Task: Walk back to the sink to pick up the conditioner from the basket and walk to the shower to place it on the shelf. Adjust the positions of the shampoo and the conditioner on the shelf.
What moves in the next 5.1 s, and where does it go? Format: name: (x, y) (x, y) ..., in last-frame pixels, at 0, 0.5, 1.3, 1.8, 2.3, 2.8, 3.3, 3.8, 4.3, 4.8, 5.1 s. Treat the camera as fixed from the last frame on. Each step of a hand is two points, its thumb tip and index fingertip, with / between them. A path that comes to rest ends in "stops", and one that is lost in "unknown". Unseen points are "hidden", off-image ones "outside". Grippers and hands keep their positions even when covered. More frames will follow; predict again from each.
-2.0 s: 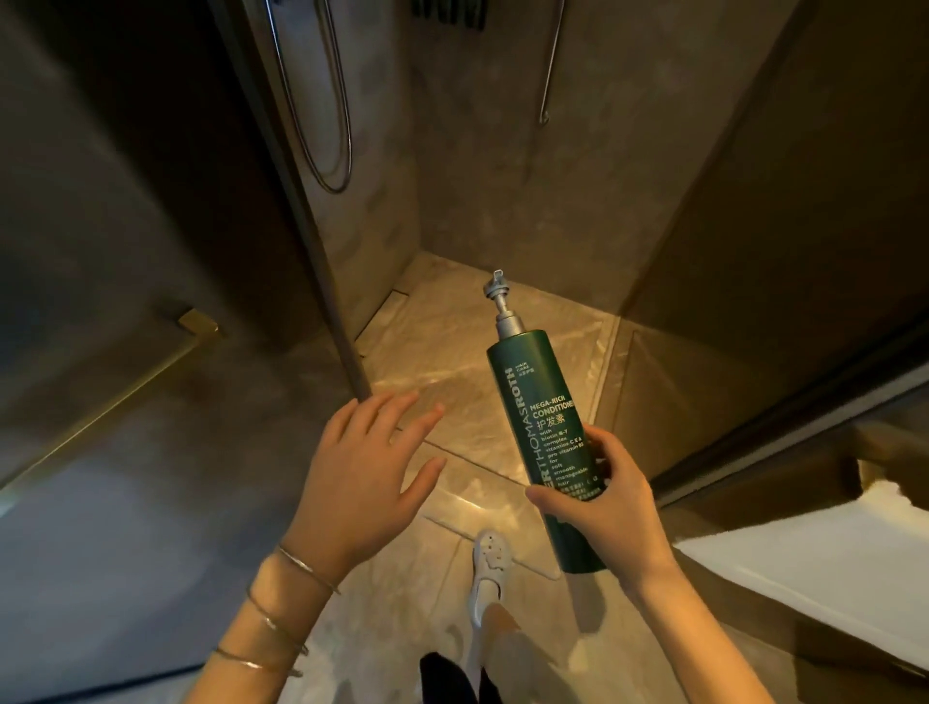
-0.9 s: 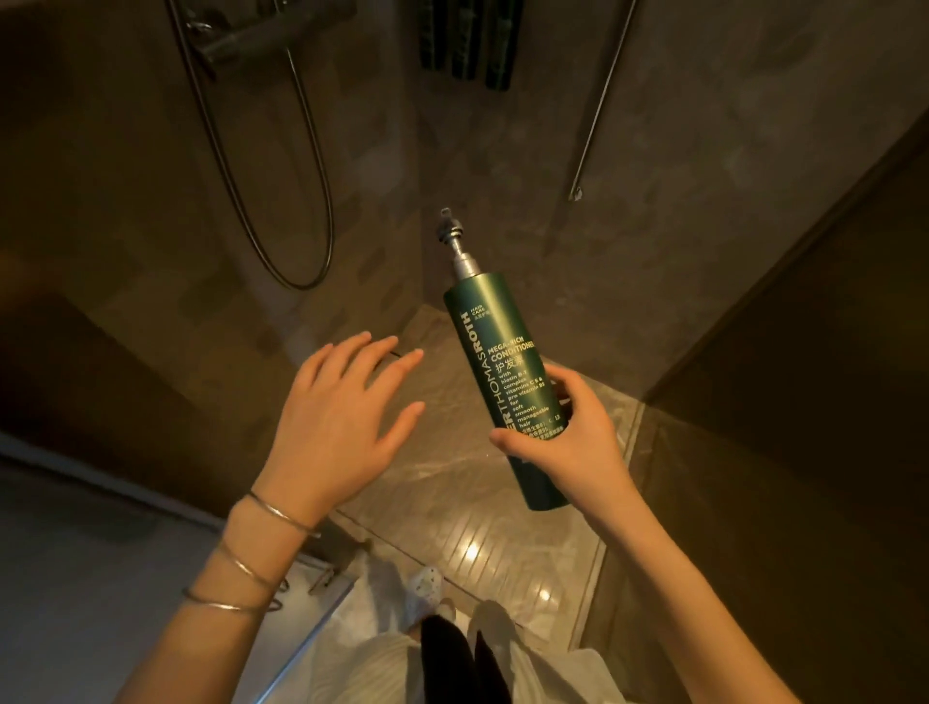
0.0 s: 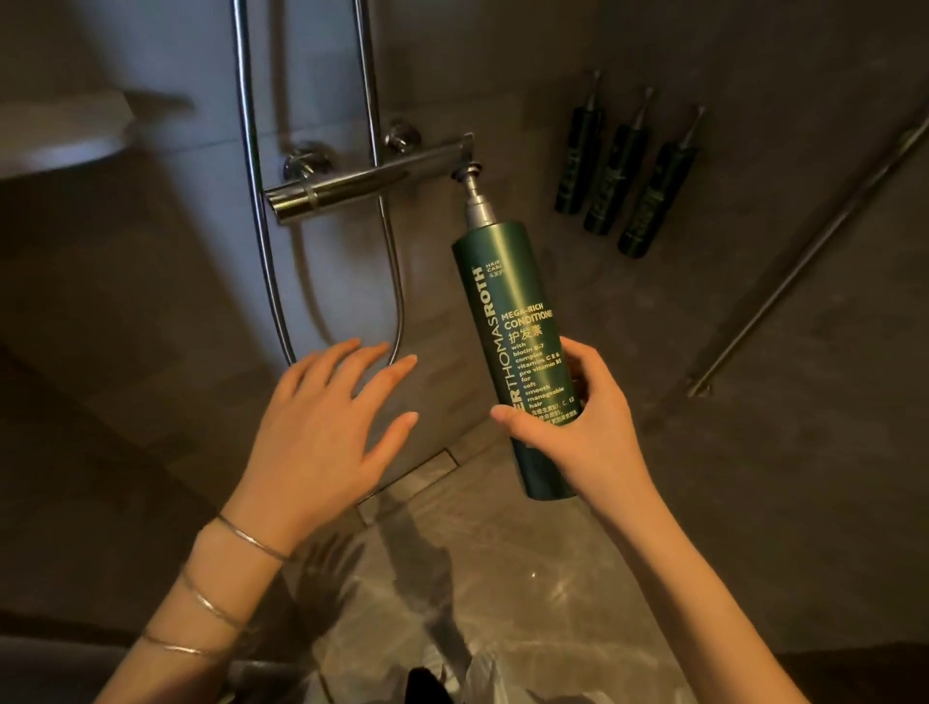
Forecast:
green conditioner pump bottle: (518, 345) (391, 197) outside outside outside outside outside outside stops
left hand: (409, 411)/(403, 364) (299, 314)/(276, 276) (89, 176)/(56, 152) (86, 183)/(54, 146) (92, 199)/(56, 141) outside outside outside outside outside outside
right hand: (487, 413)/(536, 339) (382, 289)/(411, 218) (59, 41)/outside outside (25, 75)/outside (13, 80)/outside (12, 59)/outside outside outside outside outside

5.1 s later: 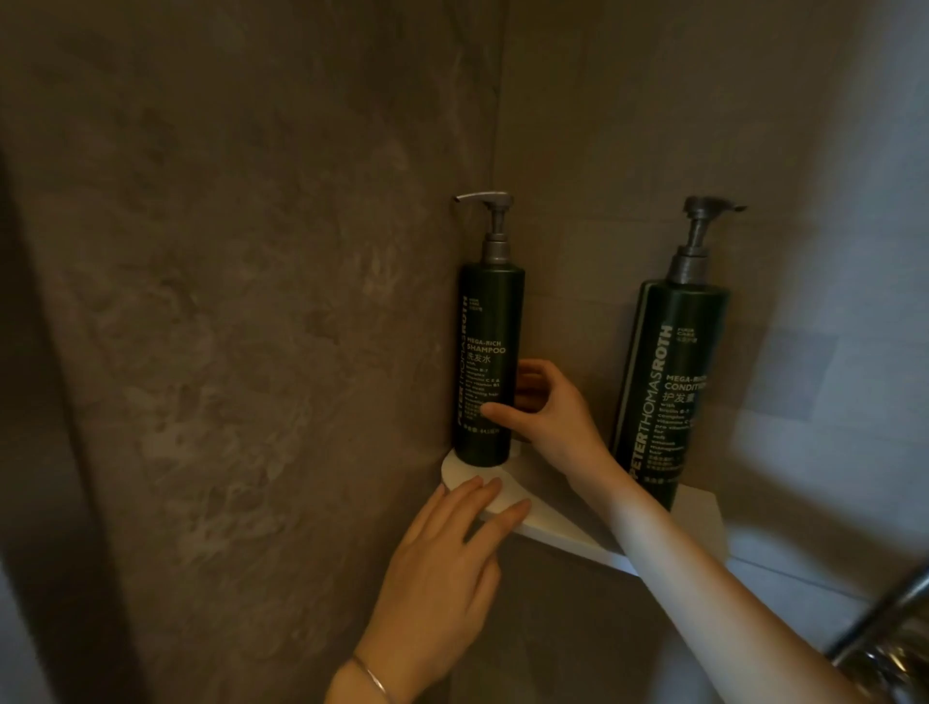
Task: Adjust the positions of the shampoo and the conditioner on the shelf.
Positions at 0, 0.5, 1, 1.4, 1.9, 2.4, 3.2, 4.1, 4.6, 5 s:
green conditioner pump bottle: (671, 383) (671, 383) (671, 383) (671, 383) (671, 383) (671, 383) (671, 383) (687, 382) (687, 372) (682, 370)
left hand: (493, 551)/(526, 494) (514, 451)/(505, 387) (514, 461)/(504, 376) (507, 462)/(507, 363) (511, 456)/(515, 355) (503, 461)/(508, 366) (507, 455)/(510, 371) (661, 488)/(617, 403) (660, 484)/(619, 402) (655, 482)/(621, 397)
right hand: (481, 407)/(505, 363) (515, 263)/(515, 214) (503, 231)/(489, 193) (501, 207)/(490, 192) (516, 204)/(504, 193) (514, 217)/(493, 188) (532, 212)/(532, 151) (686, 407)/(701, 364) (677, 226)/(668, 180) (682, 218)/(668, 202)

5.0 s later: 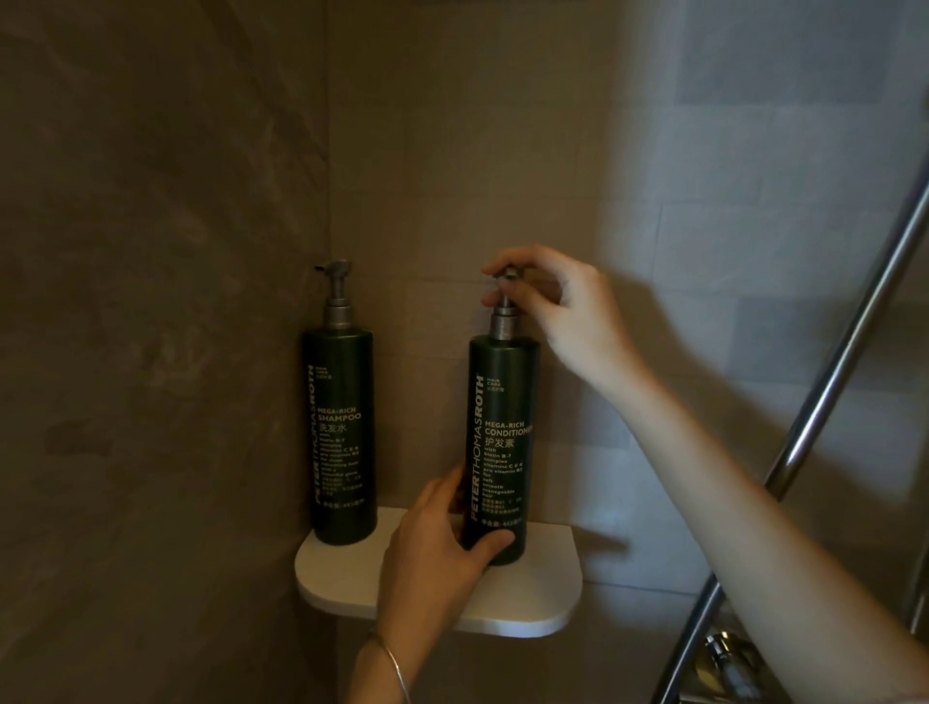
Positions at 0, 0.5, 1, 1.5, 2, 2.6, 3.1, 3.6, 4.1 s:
green conditioner pump bottle: (499, 435) (495, 433) (431, 424) (412, 422) (407, 425) (411, 425) stops
left hand: (514, 529)/(476, 449) (433, 536)/(422, 485) (360, 552)/(332, 481) (369, 552)/(338, 482) (368, 502)/(330, 429) (350, 526)/(325, 461) (366, 532)/(318, 470) (369, 521)/(313, 472) (372, 522)/(323, 471)
right hand: (503, 281)/(487, 269) (503, 468)/(513, 401) (423, 475)/(446, 398) (404, 471)/(426, 396) (419, 415)/(454, 330) (399, 504)/(418, 418) (402, 503)/(424, 425) (406, 505)/(423, 436) (407, 500)/(428, 424)

